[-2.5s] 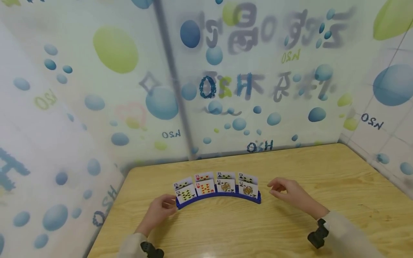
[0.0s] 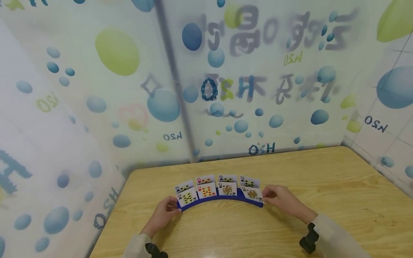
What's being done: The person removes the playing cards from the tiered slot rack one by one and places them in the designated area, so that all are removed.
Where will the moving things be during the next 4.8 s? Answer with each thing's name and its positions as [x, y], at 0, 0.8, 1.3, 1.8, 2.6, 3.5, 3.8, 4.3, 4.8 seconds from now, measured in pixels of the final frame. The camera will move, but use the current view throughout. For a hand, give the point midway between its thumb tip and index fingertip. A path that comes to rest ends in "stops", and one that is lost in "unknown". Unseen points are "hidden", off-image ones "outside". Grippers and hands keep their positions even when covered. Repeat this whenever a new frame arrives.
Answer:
black queen playing card: [252, 194] [274, 189] [277, 176] [270, 168] [271, 174] stops
right hand: [260, 199] [280, 191] [283, 176] [275, 169] [278, 176] [271, 175] [264, 183] [257, 193] [256, 195]

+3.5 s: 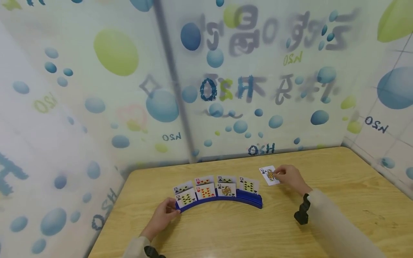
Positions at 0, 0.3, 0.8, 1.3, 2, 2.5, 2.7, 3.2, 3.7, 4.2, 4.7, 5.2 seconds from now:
spades number playing card: [249, 186] [249, 186] [249, 186] [249, 186] [249, 184] [251, 181] [252, 180] [267, 175] [283, 171] [287, 167] [291, 172] [291, 172]
right hand: [271, 176] [264, 184] [256, 194] [255, 196] [256, 194] [259, 190] [260, 188] [276, 179] [291, 172] [296, 169] [300, 174] [300, 177]

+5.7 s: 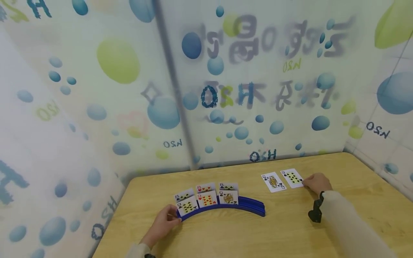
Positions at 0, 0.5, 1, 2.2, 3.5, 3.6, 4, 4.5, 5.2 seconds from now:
black queen playing card: [228, 198] [228, 198] [228, 198] [228, 198] [229, 197] [229, 197] [234, 196] [245, 190] [273, 184]
right hand: [302, 183] [295, 175] [268, 180] [236, 199] [235, 201] [235, 200] [239, 197] [251, 190] [279, 186]

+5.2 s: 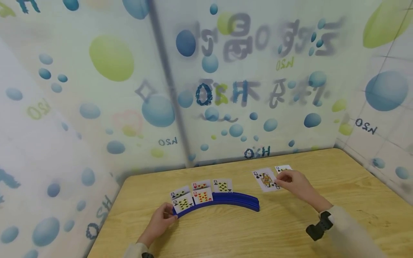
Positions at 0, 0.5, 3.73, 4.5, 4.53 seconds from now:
black queen playing card: [267, 180] [289, 174] hidden [309, 170] [309, 170]
right hand: [272, 181] [296, 176] unknown

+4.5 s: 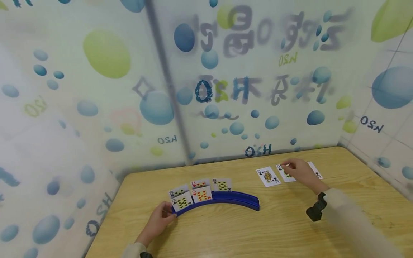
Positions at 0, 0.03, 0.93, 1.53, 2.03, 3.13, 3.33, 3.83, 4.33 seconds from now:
clubs number playing card: [222, 185] [222, 185] [222, 185] [222, 185] [222, 186] [224, 181] [225, 180] [236, 174] [258, 169]
right hand: [278, 166] [276, 167] [234, 185] [229, 193] [229, 193] [231, 187] [233, 184] [244, 176] [265, 173]

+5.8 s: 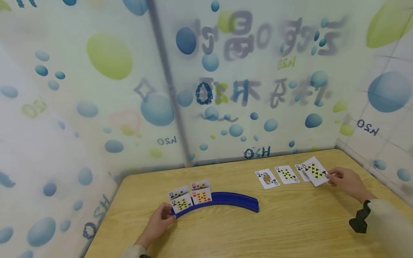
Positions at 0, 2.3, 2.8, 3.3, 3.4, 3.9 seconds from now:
clubs number playing card: [316, 171] hidden [326, 172] stops

